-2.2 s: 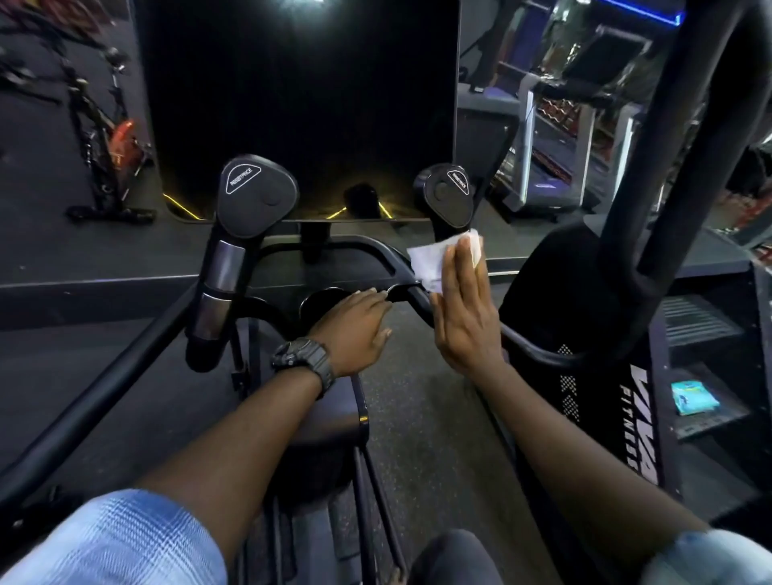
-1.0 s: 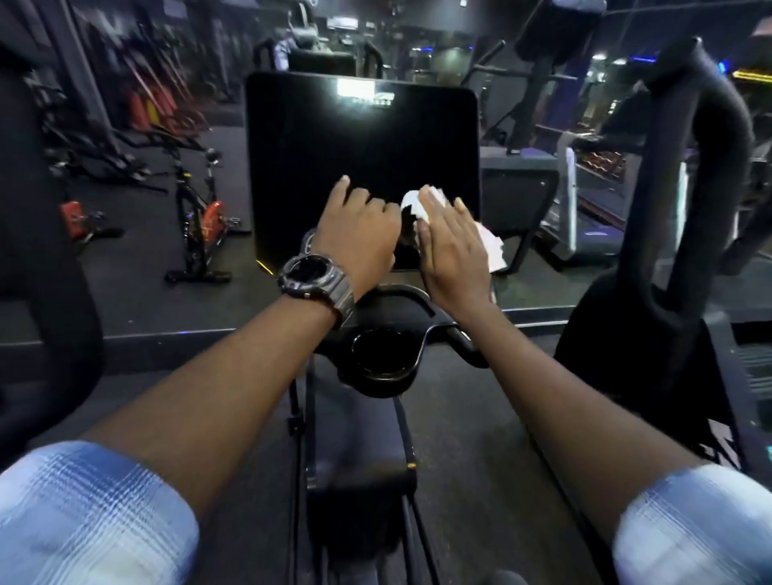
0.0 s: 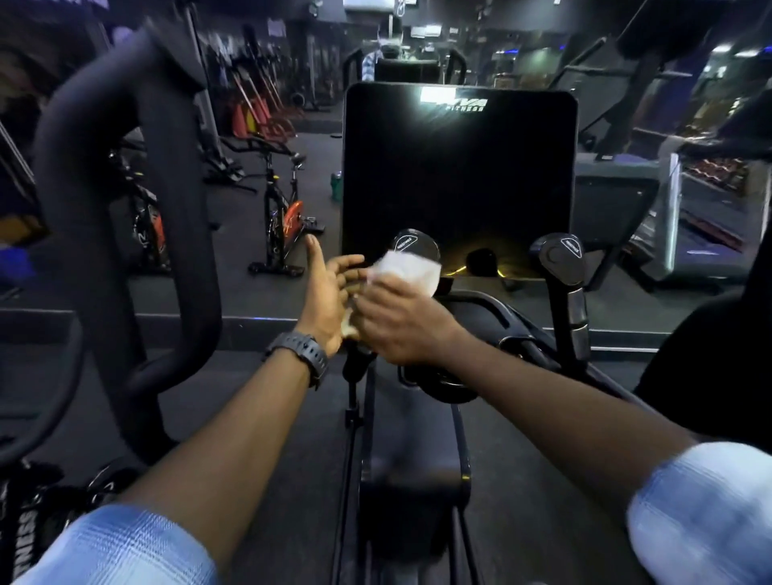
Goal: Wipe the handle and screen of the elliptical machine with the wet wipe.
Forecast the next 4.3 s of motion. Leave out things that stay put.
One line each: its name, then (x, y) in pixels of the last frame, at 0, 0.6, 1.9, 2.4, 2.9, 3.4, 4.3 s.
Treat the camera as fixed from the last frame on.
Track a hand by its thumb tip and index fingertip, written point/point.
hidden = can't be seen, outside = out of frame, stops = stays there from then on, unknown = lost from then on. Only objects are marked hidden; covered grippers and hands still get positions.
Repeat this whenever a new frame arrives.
white wet wipe: (405, 275) (383, 316) (396, 291) (350, 376) (368, 358) (409, 293) hidden
left hand: (311, 239)/(369, 266) (297, 275)/(348, 294) (423, 241)/(411, 263) (435, 261)/(411, 241) (421, 262)/(402, 248) (400, 272)/(381, 234) (343, 317)/(373, 314)
right hand: (359, 323)/(365, 310) (332, 394)/(353, 357) (371, 277)/(375, 275) (348, 363)/(344, 360) (342, 361)/(340, 356) (454, 250)/(391, 242) (361, 335)/(361, 313)

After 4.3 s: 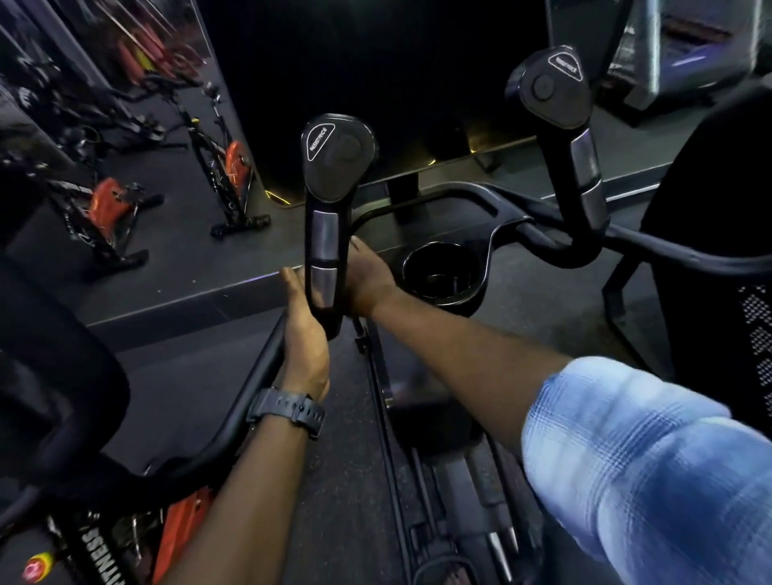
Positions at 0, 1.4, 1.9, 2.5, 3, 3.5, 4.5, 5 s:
white wet wipe: hidden (383, 212) (396, 218) (488, 198) (487, 192) (463, 182) (451, 186) (405, 221)
left hand: (286, 268)/(327, 251) (366, 253)/(359, 254) unknown
right hand: (327, 277)/(320, 252) (371, 250)/(366, 247) (394, 257)/(385, 253) (436, 239)/(462, 219) (430, 227)/(460, 205) (400, 219)/(433, 184) (406, 220)/(427, 192) (383, 269)/(380, 232)

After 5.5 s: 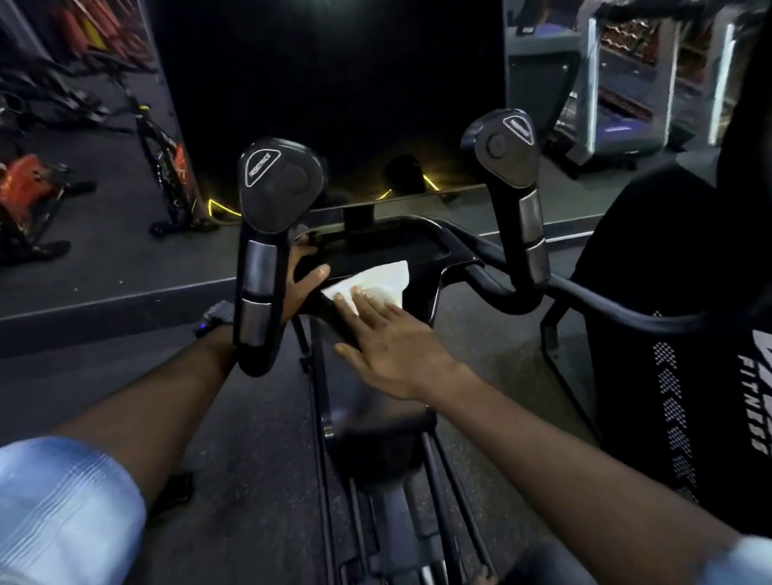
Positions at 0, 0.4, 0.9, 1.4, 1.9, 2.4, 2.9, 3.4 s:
white wet wipe: (369, 287) (415, 302) (452, 295) (367, 377) (456, 302) (407, 303) (410, 296) (432, 246)
left hand: (296, 289)/(294, 272) (227, 328)/(254, 316) (364, 281)/(360, 272) (366, 256)/(374, 264) (361, 256)/(373, 264) (364, 264)/(373, 272) (367, 267)/(373, 269) (360, 247)/(368, 255)
right hand: (338, 344)/(346, 293) (409, 377)/(400, 323) (404, 305)/(435, 281) (438, 307)/(394, 309) (391, 311)/(432, 279) (343, 351)/(374, 340) (345, 349)/(364, 340) (406, 283)/(410, 248)

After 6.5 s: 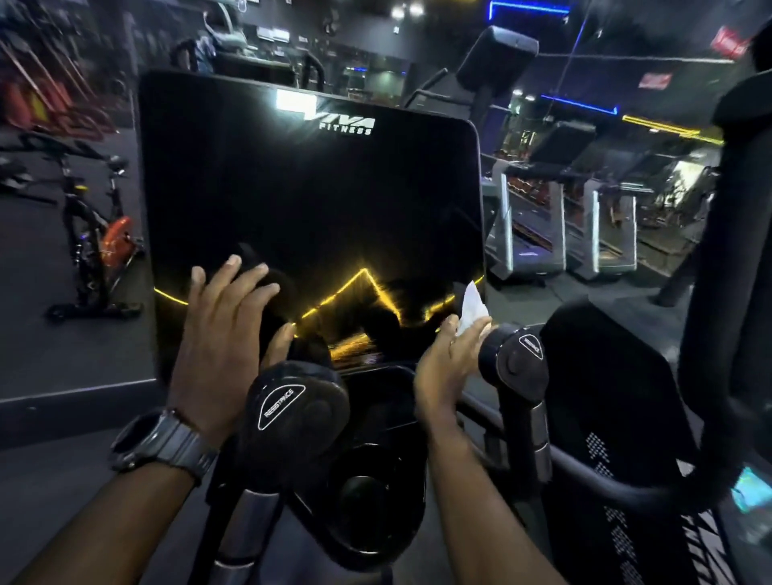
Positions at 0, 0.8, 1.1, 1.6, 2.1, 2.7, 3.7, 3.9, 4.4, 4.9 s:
white wet wipe: (472, 310) (432, 330) (307, 365) (224, 297) (240, 283) (234, 297) (150, 201) (179, 332) (121, 120) (199, 113)
left hand: (285, 315)/(262, 280) (215, 268)/(206, 239) (176, 266)/(180, 235) (124, 267)/(137, 232) (89, 258)/(113, 225) (93, 245)/(110, 216) outside/(126, 172) outside/(126, 176) (17, 140)/(134, 149) (43, 85)/(144, 125)
right hand: (457, 317)/(493, 319) (391, 353)/(425, 320) (304, 393)/(297, 372) (220, 364)/(204, 312) (223, 351)/(231, 295) (234, 364)/(215, 314) (172, 290)/(144, 232) (223, 391)/(194, 353) (135, 180)/(127, 132) (209, 190)/(208, 137)

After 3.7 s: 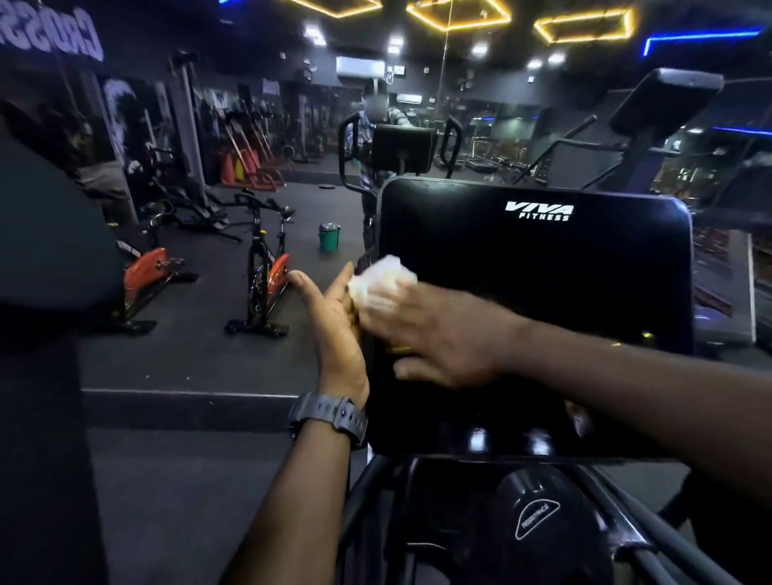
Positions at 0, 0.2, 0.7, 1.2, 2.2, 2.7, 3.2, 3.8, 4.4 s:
white wet wipe: (381, 283) (386, 395) (374, 223) (426, 214) (467, 274) (489, 267) (562, 363) (647, 288) (616, 330)
left hand: (299, 275)/(364, 259) (302, 276)/(363, 261) (335, 254)/(375, 242) (359, 217)/(382, 223) (453, 269)/(385, 224) (456, 270)/(383, 229) (460, 278)/(385, 231) (489, 285)/(394, 230) (615, 361)/(554, 271)
right hand: (391, 360)/(370, 307) (425, 460)/(393, 413) (382, 272)/(369, 228) (426, 277)/(426, 230) (467, 329)/(463, 293) (478, 346)/(477, 275) (597, 422)/(564, 363) (629, 352)/(636, 295) (611, 401)/(615, 339)

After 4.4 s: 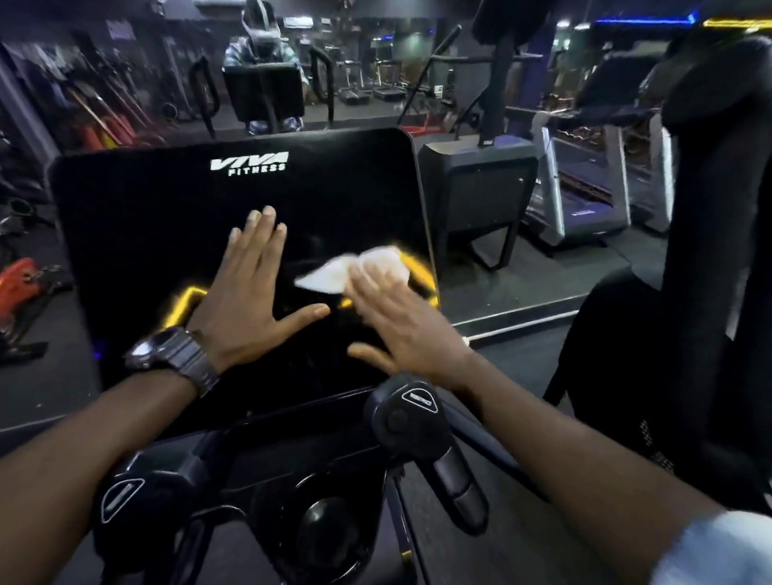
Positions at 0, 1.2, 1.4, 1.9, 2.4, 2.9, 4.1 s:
white wet wipe: (356, 270) (429, 303) (429, 325) (398, 183) (423, 257) (370, 152) (37, 144)
left hand: (324, 306)/(279, 225) (349, 244)/(333, 206) (357, 253)/(342, 207) (384, 263)/(381, 206) (381, 252)/(379, 201) (326, 212)/(308, 169) (79, 169)/(50, 170)
right hand: (357, 337)/(359, 278) (408, 347)/(425, 303) (403, 375)/(427, 323) (375, 242)/(402, 187) (382, 305)/(409, 247) (348, 209)/(358, 171) (90, 182)/(102, 161)

